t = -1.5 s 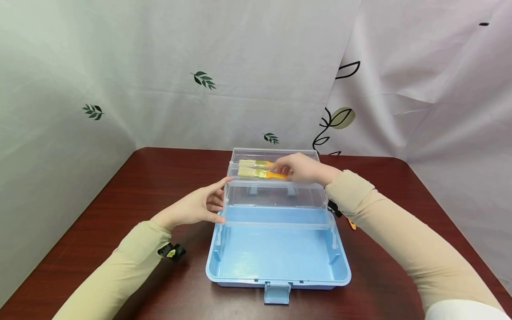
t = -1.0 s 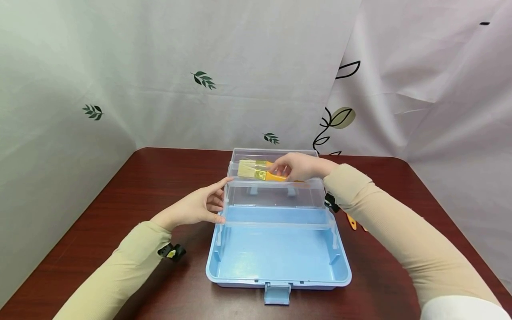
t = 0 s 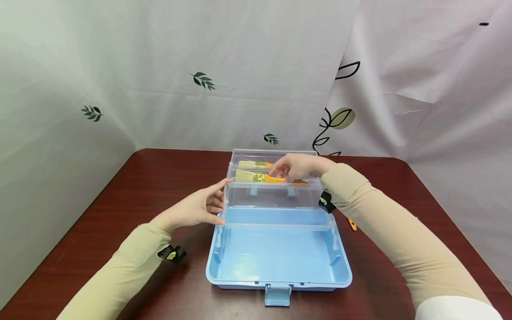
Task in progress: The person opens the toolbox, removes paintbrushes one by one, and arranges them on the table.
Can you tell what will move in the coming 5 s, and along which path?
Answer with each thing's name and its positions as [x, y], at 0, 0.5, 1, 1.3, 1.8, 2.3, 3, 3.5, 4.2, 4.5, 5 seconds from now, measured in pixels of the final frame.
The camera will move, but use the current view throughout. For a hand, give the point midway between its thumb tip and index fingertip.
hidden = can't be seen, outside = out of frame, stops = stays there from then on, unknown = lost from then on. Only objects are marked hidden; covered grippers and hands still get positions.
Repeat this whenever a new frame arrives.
orange-handled paintbrush: [271, 179] [270, 177] [268, 170] [268, 166] [268, 166] [274, 169] [291, 170] [307, 170] [323, 172] [331, 176] [346, 181]
right hand: [276, 180] [274, 179] [270, 173] [269, 170] [269, 170] [276, 175] [293, 177] [307, 175] [324, 178] [332, 180] [349, 184]

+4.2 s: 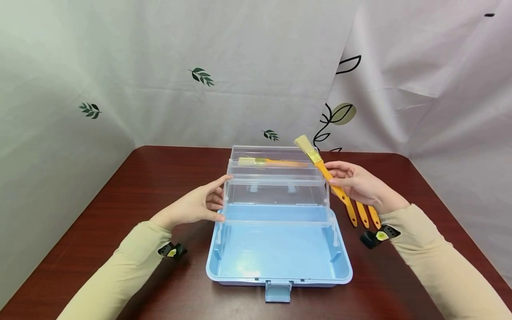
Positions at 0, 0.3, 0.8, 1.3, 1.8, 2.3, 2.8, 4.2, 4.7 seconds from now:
orange-handled paintbrush: [323, 169] [331, 173] [347, 178] [357, 181] [368, 185] [379, 190] [387, 194] [382, 199] [382, 200]
right hand: [324, 175] [332, 177] [349, 180] [360, 183] [371, 187] [382, 191] [386, 195] [383, 204] [383, 204]

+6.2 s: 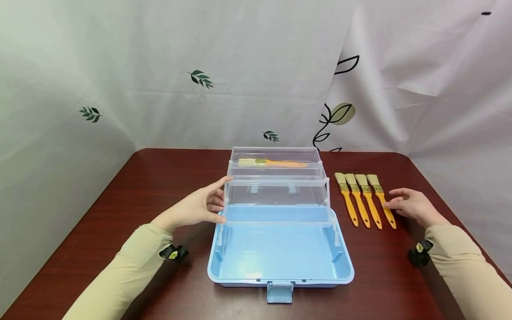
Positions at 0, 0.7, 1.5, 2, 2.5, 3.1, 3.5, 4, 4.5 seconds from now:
right hand: [387, 200] [378, 195] [359, 187] [341, 172] [314, 156] [290, 151] [283, 153] [279, 157] [279, 159]

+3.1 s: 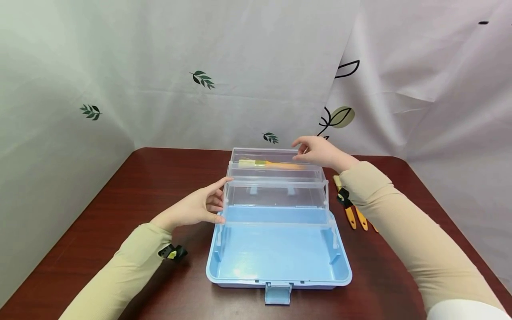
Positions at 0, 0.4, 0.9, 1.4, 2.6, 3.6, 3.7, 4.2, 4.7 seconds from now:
orange-handled paintbrush: [272, 164] [272, 164] [272, 164] [272, 164] [274, 162] [273, 149] [273, 147] [276, 132] hidden
right hand: [290, 153] [283, 154] [279, 158] [279, 160] [278, 162] [276, 153] [277, 151] [277, 140] unknown

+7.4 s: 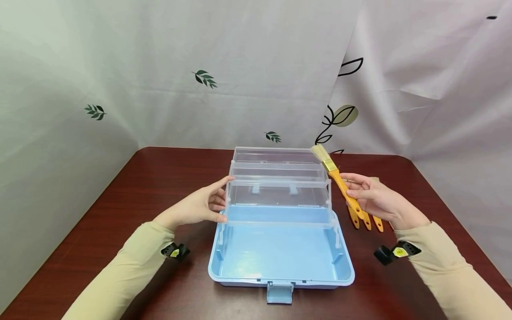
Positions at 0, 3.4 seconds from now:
orange-handled paintbrush: [338, 180] [395, 202]
right hand: [341, 185] [399, 207]

